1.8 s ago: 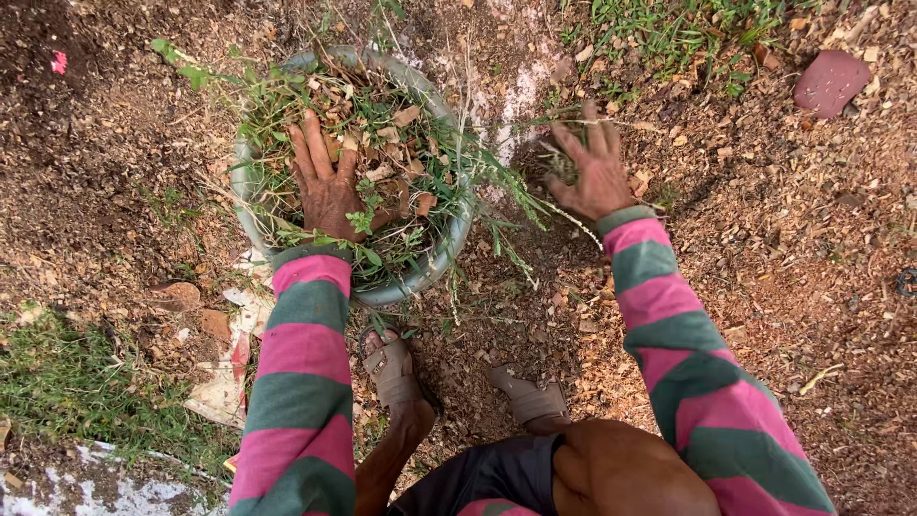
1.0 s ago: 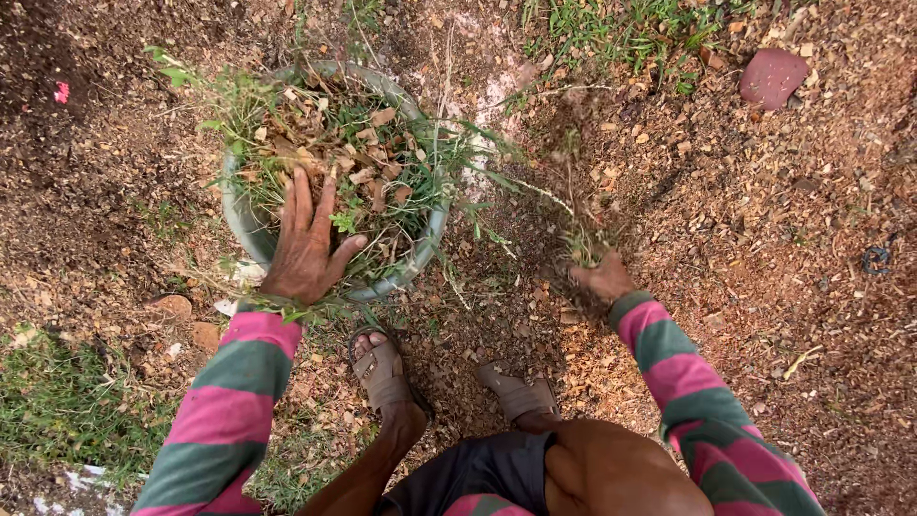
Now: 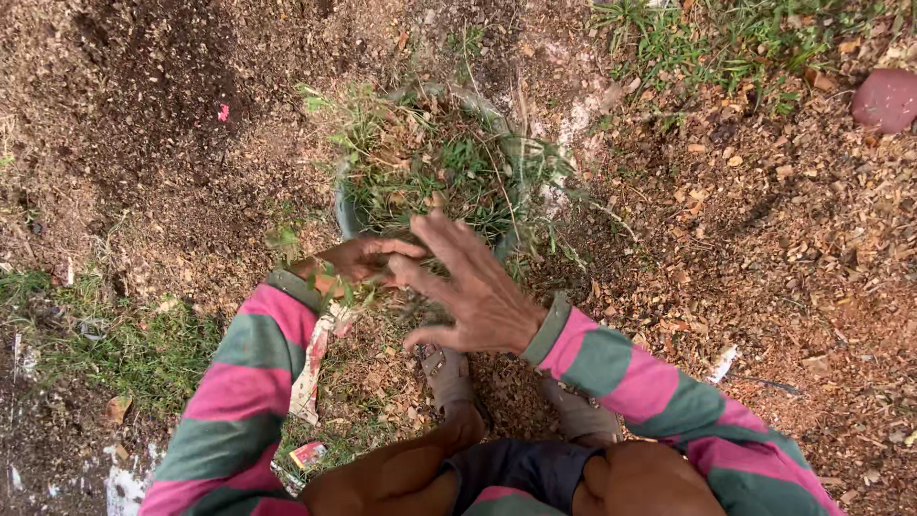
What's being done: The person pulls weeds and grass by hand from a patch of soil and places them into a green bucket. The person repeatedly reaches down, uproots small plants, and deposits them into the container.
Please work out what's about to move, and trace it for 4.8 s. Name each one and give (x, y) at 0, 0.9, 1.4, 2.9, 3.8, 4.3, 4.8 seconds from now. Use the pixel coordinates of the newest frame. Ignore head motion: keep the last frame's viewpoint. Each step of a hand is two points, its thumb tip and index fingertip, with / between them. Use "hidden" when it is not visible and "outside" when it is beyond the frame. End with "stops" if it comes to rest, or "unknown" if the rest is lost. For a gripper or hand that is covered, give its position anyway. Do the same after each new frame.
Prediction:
green bucket: (430, 179) (430, 179) (453, 239) (363, 174) outside stops
reddish-brown pot shard: (885, 100) (885, 100) (885, 100) (419, 209) (333, 185) stops
black plastic planter bag: hidden (786, 95) (786, 95) (786, 95) (825, 143) (812, 233) (816, 323)
red-leaved plant with root ball: hidden (785, 76) (785, 76) (785, 76) outside outside (864, 200)
left hand: (401, 282)/(417, 258) (353, 251)/(295, 214) (373, 230)/(373, 227) (334, 228)/(330, 230) (720, 250)/(803, 3) (762, 272)/(823, 149) (774, 338)/(836, 259)
right hand: (408, 331)/(402, 260) (485, 319)/(484, 302) (596, 359)/(593, 337) (459, 261)/(469, 188) outside outside/(914, 234) (860, 395)/(860, 345)

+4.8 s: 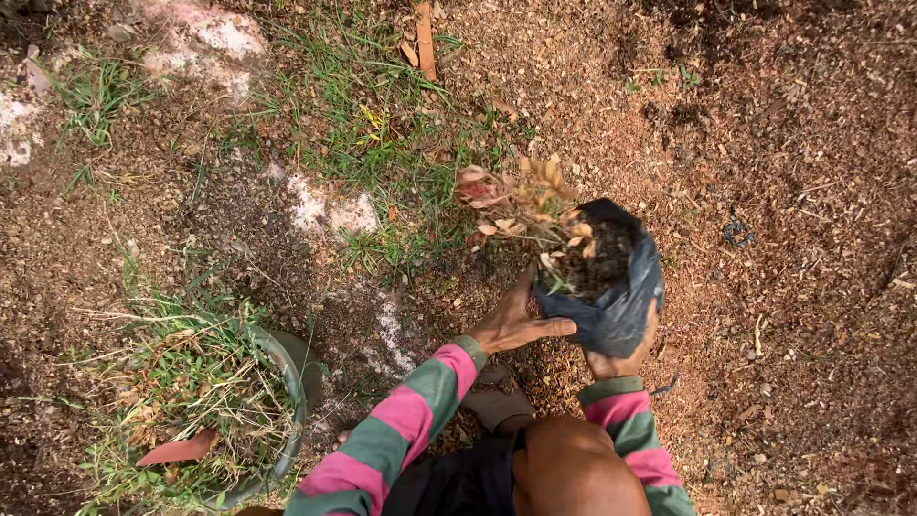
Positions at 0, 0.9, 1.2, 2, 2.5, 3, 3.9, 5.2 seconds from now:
green bucket: (218, 409) (218, 409) (218, 409) (248, 497) (233, 483) (273, 465) stops
black plastic planter bag: (609, 287) (711, 296) (752, 299) hidden hidden hidden hidden hidden
red-leaved plant with root ball: (537, 218) (848, 408) hidden hidden (783, 393) (282, 425) (323, 499) (323, 499)
bunch of grass and weeds: (380, 151) (380, 151) (380, 151) (380, 151) (380, 151) (380, 151) (380, 151) (357, 173)
left hand: (563, 335)/(544, 262) (164, 451)/(121, 430) (189, 508)/(118, 506) (195, 509)/(178, 509) outside outside (305, 451)/(254, 446) (302, 444)/(252, 434)
right hand: (662, 304)/(636, 275) (687, 374)/(691, 353) (665, 362)/(672, 339) outside (701, 360)/(700, 362) (347, 406)/(300, 375) (415, 299)/(416, 293) (396, 216)/(411, 215)

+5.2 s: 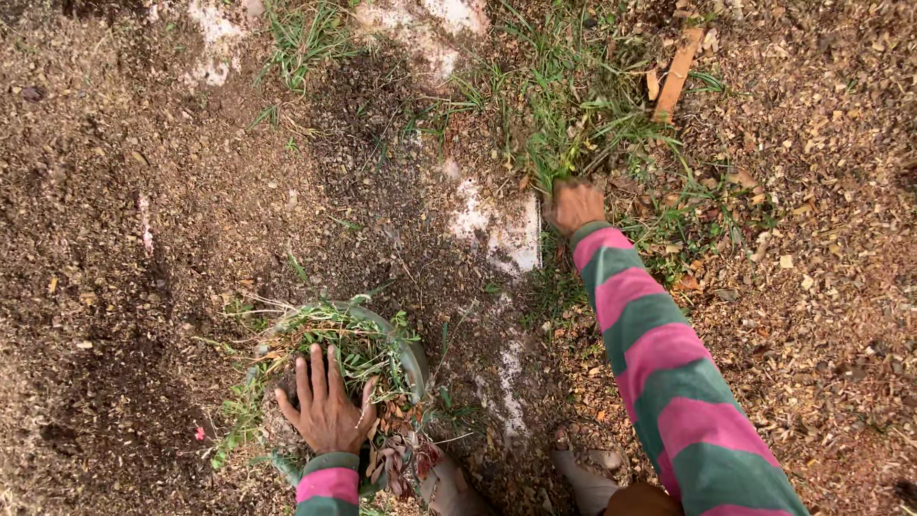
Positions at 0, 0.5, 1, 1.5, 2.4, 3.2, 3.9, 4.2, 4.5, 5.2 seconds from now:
bunch of grass and weeds: (573, 143) (624, 131) (633, 189) (636, 299) (636, 299) (609, 315) (618, 307) (618, 307) (618, 307) hidden
flat orange-brown stick: (676, 75) (676, 75) (676, 75) (676, 75) (676, 75) (566, 334) (560, 328) (560, 328) (560, 328) hidden
left hand: (373, 378)/(332, 345) (378, 377)/(332, 345) (378, 378)/(331, 343) (382, 374)/(336, 339) (382, 377)/(337, 338) (384, 371)/(337, 336) (385, 368)/(337, 328) (385, 361)/(340, 324) stops
right hand: (549, 192)/(562, 197) (603, 157)/(672, 115) (638, 220)/(637, 182) (690, 201)/(718, 172) (774, 121)/(793, 125) (612, 291)/(624, 283) (666, 239)/(679, 218) (705, 223)/(745, 208) (676, 269)/(682, 279) (757, 257)/(760, 260)

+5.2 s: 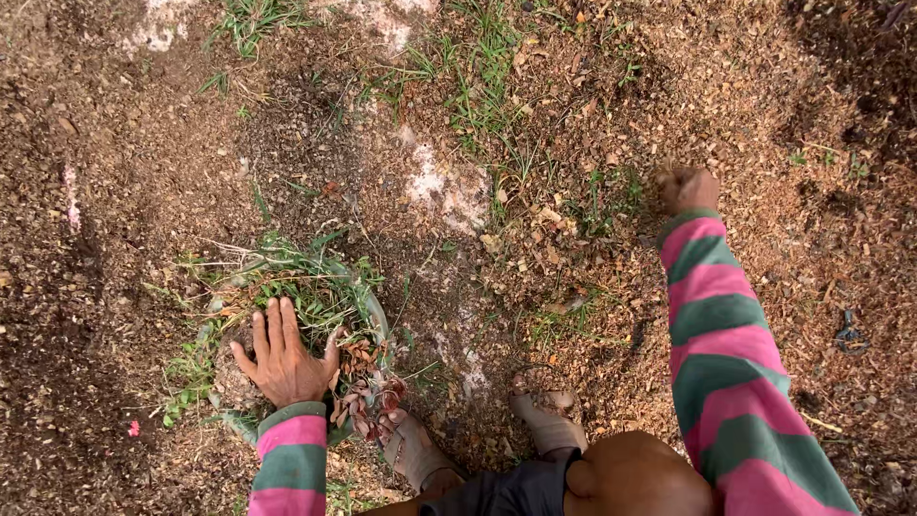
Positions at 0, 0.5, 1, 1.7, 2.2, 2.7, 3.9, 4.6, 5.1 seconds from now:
crumpled black plastic bag: hidden (633, 184) (679, 171) (679, 171) (653, 214) hidden (576, 257) stops
left hand: (335, 333)/(284, 299) (334, 330)/(283, 300) (335, 328)/(282, 298) (335, 330)/(281, 302) (340, 343)/(286, 310) (337, 342)/(284, 307) (332, 340)/(279, 312) stops
right hand: (665, 185)/(670, 189) (732, 185)/(723, 192) (596, 199)/(631, 142) (590, 213)/(605, 186) (587, 256)/(587, 218) (505, 280)/(504, 203) (510, 303)/(506, 287) (503, 257)/(514, 270) (472, 203)/(490, 187)

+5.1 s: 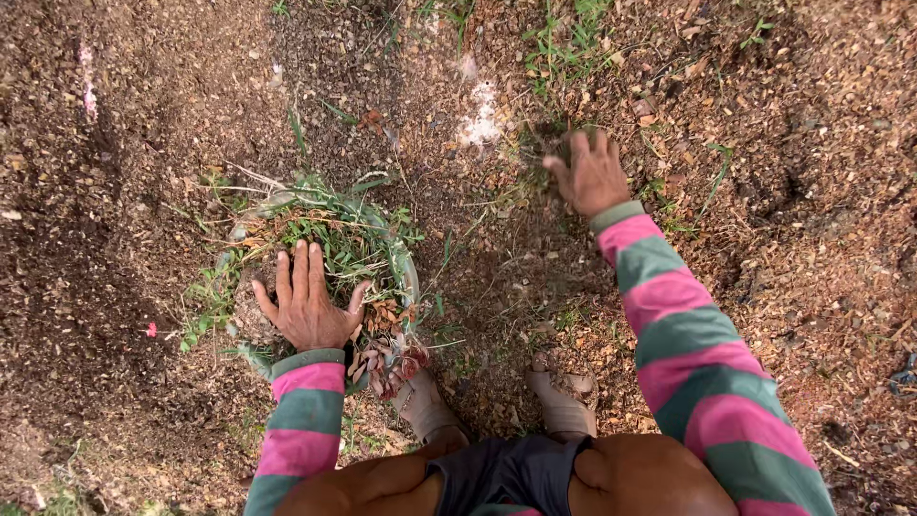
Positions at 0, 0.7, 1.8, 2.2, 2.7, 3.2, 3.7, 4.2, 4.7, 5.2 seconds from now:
crumpled black plastic bag: (651, 263) (651, 263) (651, 263) (651, 263) (651, 263) (662, 262) (540, 366) (513, 377) stops
bunch of grass and weeds: hidden hidden (525, 276) (525, 276) (525, 276) (525, 276) (525, 276) (525, 276) (525, 276) (505, 289)
left hand: (364, 282)/(311, 245) (363, 271)/(308, 236) (368, 273)/(317, 236) (367, 267)/(319, 230) (362, 265)/(317, 227) (362, 267)/(320, 227) (370, 261)/(326, 224) (369, 267)/(328, 227) stops
right hand: (537, 166)/(558, 152) (541, 254)/(535, 238) (571, 172)/(579, 168) (609, 224)/(618, 200) (724, 157)/(727, 169) (646, 216)/(683, 201) (583, 240)/(596, 219) (613, 249)/(618, 246) (599, 249)/(602, 221) (548, 321)/(548, 287)

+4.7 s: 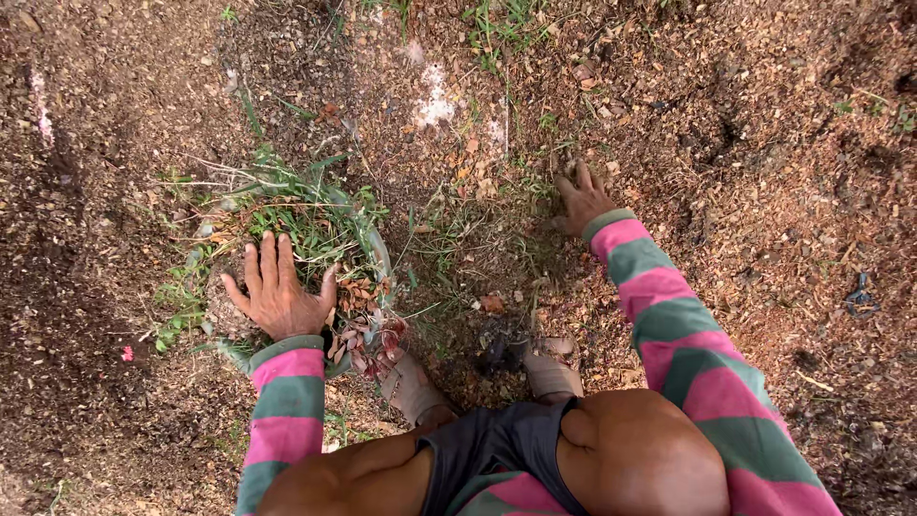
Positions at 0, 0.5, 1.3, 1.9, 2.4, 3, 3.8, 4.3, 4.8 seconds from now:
crumpled black plastic bag: (500, 350) (500, 350) (500, 350) (500, 350) (500, 350) (500, 350) (429, 342) (207, 361) (215, 352)
bunch of grass and weeds: (466, 258) (467, 262) (474, 268) (504, 279) (509, 195) (478, 276) (445, 259) (257, 247) (262, 240)
flat orange-brown stick: hidden hidden hidden hidden hidden hidden (433, 239) (264, 231) (269, 216)
left hand: (335, 264)/(284, 234) (337, 265)/(286, 231) (336, 268)/(282, 241) (326, 270)/(259, 236) (507, 381)/(519, 305) (472, 347)/(441, 295) (445, 289)/(433, 280) (259, 278)/(228, 260) (298, 278)/(256, 251)
right hand: (563, 210)/(561, 182) (522, 289)/(518, 256) (540, 261)/(535, 230) (558, 201)/(515, 170) (527, 168)/(528, 132) (502, 291)/(485, 247) (462, 279)/(456, 270) (288, 298)/(276, 257) (512, 224)/(519, 211)

